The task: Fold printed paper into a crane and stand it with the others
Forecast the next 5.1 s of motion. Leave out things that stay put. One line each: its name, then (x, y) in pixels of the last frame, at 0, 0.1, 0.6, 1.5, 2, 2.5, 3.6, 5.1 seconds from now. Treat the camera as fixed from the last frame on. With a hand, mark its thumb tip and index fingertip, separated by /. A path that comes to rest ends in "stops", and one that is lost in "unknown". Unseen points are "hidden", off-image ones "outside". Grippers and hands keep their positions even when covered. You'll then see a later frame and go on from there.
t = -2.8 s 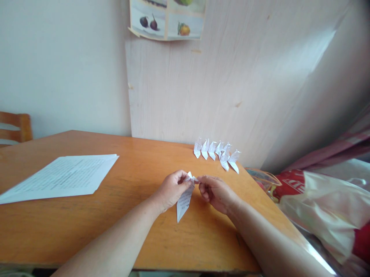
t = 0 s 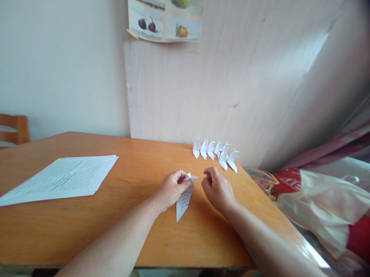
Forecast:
printed paper crane: (184, 195) (184, 196) (184, 195) (187, 193) (204, 173) hidden (214, 156) (214, 156)
left hand: (194, 181)/(189, 184) (194, 185)/(190, 183) (186, 188)/(186, 185) (185, 186)/(188, 184) (184, 183)/(183, 181) stops
right hand: (207, 180)/(204, 175) (209, 180)/(206, 176) (210, 180)/(209, 179) (194, 189)/(192, 186) (210, 171)/(208, 170) unknown

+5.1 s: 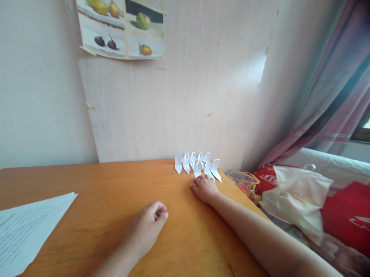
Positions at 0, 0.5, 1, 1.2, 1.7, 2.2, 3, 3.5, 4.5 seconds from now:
printed paper crane: (198, 169) (198, 169) (181, 189) (176, 203) (174, 218) (175, 217) (172, 243) stops
left hand: (167, 213)/(165, 216) (167, 213)/(165, 215) (165, 207)/(165, 210) (162, 201)/(159, 197) (165, 204)/(164, 199) (166, 204)/(166, 200) (168, 209)/(173, 202) (168, 209)/(173, 206) (168, 210)/(170, 208)
right hand: (192, 183)/(196, 185) (192, 184)/(196, 186) (173, 217)/(182, 214) (161, 248)/(174, 236) (180, 201)/(180, 191) (180, 198)/(179, 195) (173, 212)/(172, 214) (174, 214)/(172, 214) (174, 215)/(172, 215)

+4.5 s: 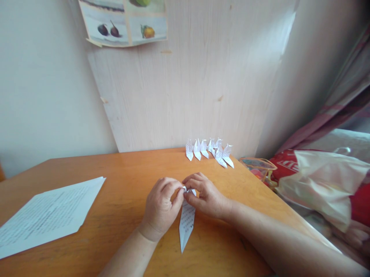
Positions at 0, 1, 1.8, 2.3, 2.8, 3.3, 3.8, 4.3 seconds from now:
left hand: (181, 190)/(183, 189) (179, 192)/(184, 190) (186, 195)/(185, 190) (191, 195)/(191, 194) (190, 194)/(190, 196) stops
right hand: (186, 195)/(185, 195) (187, 195)/(186, 195) (198, 183)/(194, 180) (198, 193)/(195, 189) (193, 190)/(194, 191) (192, 190)/(195, 191) (191, 190)/(194, 191) (193, 190)/(193, 189)

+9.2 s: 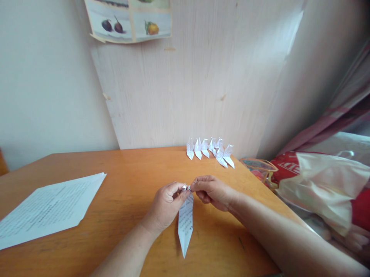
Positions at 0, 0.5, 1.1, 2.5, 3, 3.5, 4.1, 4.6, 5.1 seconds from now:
printed paper crane: (186, 219) (184, 211) (184, 211) (210, 158) (210, 156) stops
left hand: (190, 192)/(190, 194) (186, 189)/(186, 188) (182, 202)/(185, 197) (180, 192)/(180, 190) stops
right hand: (192, 189)/(195, 192) (195, 189)/(197, 191) (196, 198)/(195, 195) (213, 158)/(212, 154) (204, 169)/(208, 171) stops

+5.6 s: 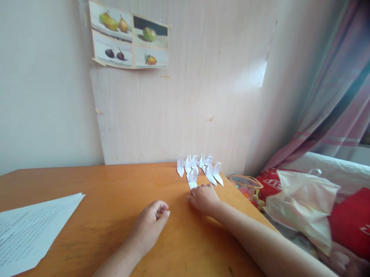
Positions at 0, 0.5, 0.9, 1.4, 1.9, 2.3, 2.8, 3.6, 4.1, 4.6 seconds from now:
printed paper crane: (193, 178) (166, 217) (171, 231) stops
left hand: (169, 211)/(168, 213) (168, 207)/(166, 203) (175, 211)/(173, 217) (177, 213)/(175, 221) (176, 214)/(175, 221) (177, 214)/(176, 219) (177, 213)/(178, 216) stops
right hand: (189, 197)/(194, 199) (166, 254)/(173, 248) (177, 196)/(180, 202) (173, 199)/(179, 206) (174, 202)/(180, 209) (176, 203)/(181, 210) (177, 203)/(180, 209) (175, 205)/(181, 211) (179, 202)/(182, 209) (181, 205)/(186, 208)

